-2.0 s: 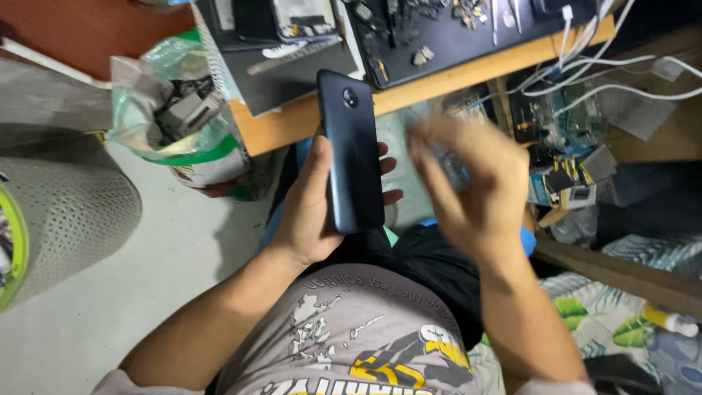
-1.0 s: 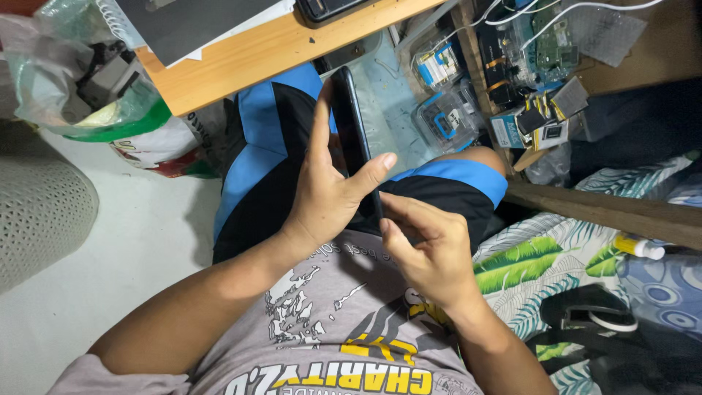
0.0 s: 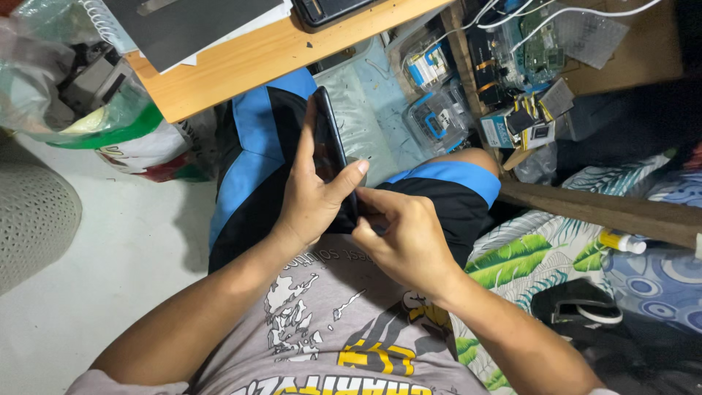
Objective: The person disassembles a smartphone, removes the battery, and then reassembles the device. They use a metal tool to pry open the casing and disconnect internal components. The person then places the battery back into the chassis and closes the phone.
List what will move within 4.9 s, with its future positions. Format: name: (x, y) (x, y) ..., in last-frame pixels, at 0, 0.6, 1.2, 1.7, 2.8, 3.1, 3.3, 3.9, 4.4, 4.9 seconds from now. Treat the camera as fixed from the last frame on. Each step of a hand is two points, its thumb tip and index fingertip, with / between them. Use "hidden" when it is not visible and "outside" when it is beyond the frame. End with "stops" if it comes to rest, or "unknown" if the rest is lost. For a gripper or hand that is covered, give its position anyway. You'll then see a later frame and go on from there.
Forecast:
dark blue smartphone: (337, 157) (347, 170) (359, 178) (365, 186) (363, 195) (361, 197) (359, 197) (365, 175) (358, 185) (359, 205)
left hand: (364, 165)/(314, 97) (377, 181)/(325, 107) (357, 160)/(340, 133) (368, 172)/(346, 136) (368, 192)/(352, 144) (371, 199)/(352, 147) (372, 202)/(350, 145) (365, 216)/(353, 129) (358, 220)/(353, 138) (347, 239)/(363, 165)
right hand: (359, 222)/(357, 193) (367, 234)/(361, 202) (369, 205)/(369, 173) (381, 186)/(383, 159) (409, 148)/(400, 129) (407, 154)/(396, 135) (404, 149)/(392, 136) (408, 176)/(395, 158) (395, 183)/(388, 150) (393, 187)/(376, 167)

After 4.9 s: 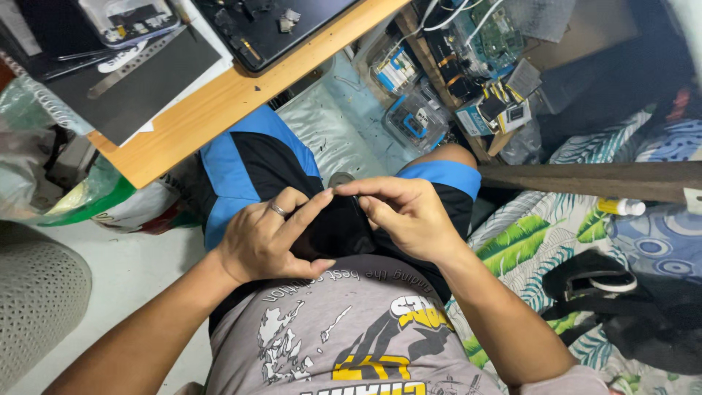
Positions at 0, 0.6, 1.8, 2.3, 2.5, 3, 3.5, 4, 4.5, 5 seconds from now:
dark blue smartphone: (335, 227) (344, 246) (293, 195) (300, 192) (304, 191) (299, 174) (323, 155) (335, 152) (284, 136) outside
left hand: (332, 261)/(327, 191) (330, 275)/(340, 215) (316, 169)/(272, 125) (320, 165)/(277, 124) (323, 163)/(277, 123) (319, 147)/(268, 106) (326, 156)/(278, 107) (326, 186)/(334, 182) (300, 205)/(305, 185) (106, 58)/(73, 13)
right hand: (364, 202)/(343, 187) (363, 218)/(350, 214) (349, 257)/(336, 225) (354, 248)/(340, 213) (352, 253)/(340, 214) (348, 243)/(344, 204) (347, 208)/(359, 189) (346, 191)/(350, 177) (313, 197)/(315, 164) (178, 50)/(190, 9)

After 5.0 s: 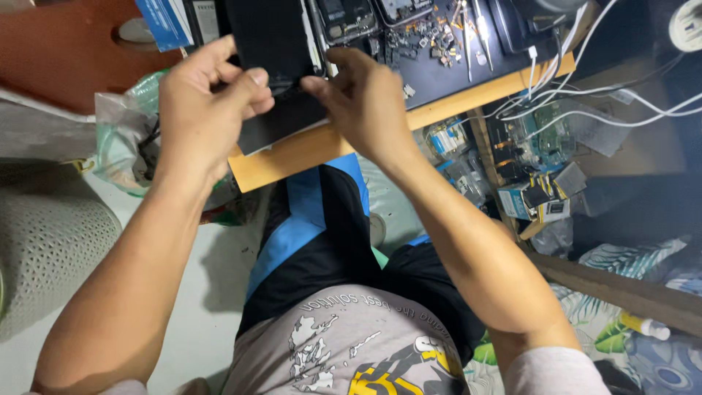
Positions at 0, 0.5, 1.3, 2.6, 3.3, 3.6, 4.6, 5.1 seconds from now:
dark blue smartphone: (274, 33) (270, 16) (276, 18) stops
open phone chassis with white battery: (404, 9) (404, 9) (398, 6) outside outside (410, 5) (424, 132) (396, 220)
black plastic phone inner frame: hidden hidden hidden hidden outside (370, 0) (383, 9) (347, 25)
left hand: (261, 75)/(251, 37) (263, 73)/(245, 40) (281, 89)/(259, 44) (279, 98)/(260, 42) outside outside outside (375, 160)/(388, 152)
right hand: (311, 84)/(331, 56) (407, 11)/(424, 5) outside outside outside outside (480, 150)/(467, 146) (439, 169)/(424, 172)

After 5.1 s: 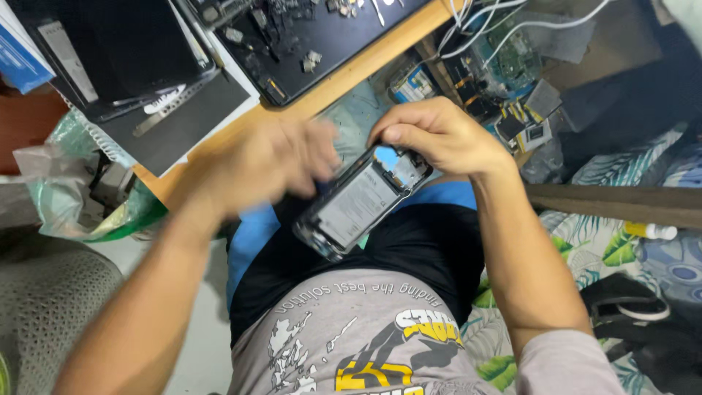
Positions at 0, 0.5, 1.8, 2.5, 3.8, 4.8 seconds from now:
open phone chassis with white battery: (362, 202) (353, 178) (357, 171) (351, 186) (341, 220) (353, 222)
left hand: (313, 148)/(326, 133) (341, 194)/(356, 186) (343, 185)/(359, 178) (303, 185)/(324, 171) (357, 197)/(353, 186) (363, 200)/(353, 185)
right hand: (388, 135)/(375, 141) (376, 194)/(374, 175) (385, 171)/(383, 155) (403, 182)/(391, 171) (368, 209)/(364, 162) (375, 203)/(379, 160)

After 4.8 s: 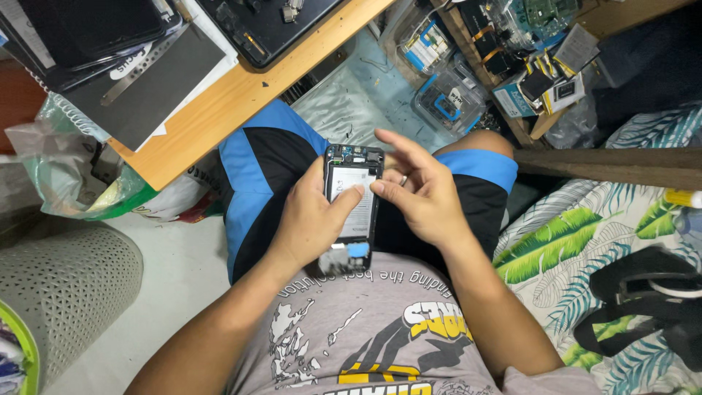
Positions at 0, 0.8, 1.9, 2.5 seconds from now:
open phone chassis with white battery: (351, 208) (345, 200) (348, 194) (337, 175)
left hand: (360, 185)/(350, 169) (355, 178)/(357, 156) (353, 173)/(356, 152) (339, 146)/(337, 125)
right hand: (374, 187)/(377, 141) (369, 160)/(375, 154) (404, 167)/(406, 165) (375, 219)/(375, 208)

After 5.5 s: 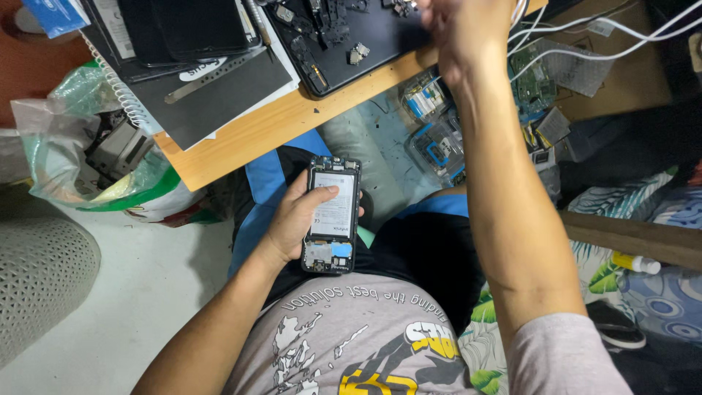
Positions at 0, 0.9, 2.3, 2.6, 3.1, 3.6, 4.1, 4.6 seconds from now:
open phone chassis with white battery: (331, 215) (350, 210) (357, 216) (363, 219) (360, 221) (362, 219) (369, 218) (369, 218)
thin metal pry tool: hidden (448, 263) (452, 262) (455, 264) (445, 263) (452, 261) (453, 240) (450, 232)
left hand: (334, 190)/(345, 174) (354, 186)/(353, 147) (362, 189)/(359, 156) (363, 189)/(364, 163) (359, 191)/(364, 173) (363, 188)/(367, 169) (370, 190)/(373, 172) (370, 189)/(373, 171)
right hand: outside (450, 269)/(436, 254) (447, 258)/(438, 249) (454, 259)/(447, 250) (449, 259)/(442, 252) (447, 256)/(443, 250) (455, 236)/(446, 232) (453, 228)/(443, 225)

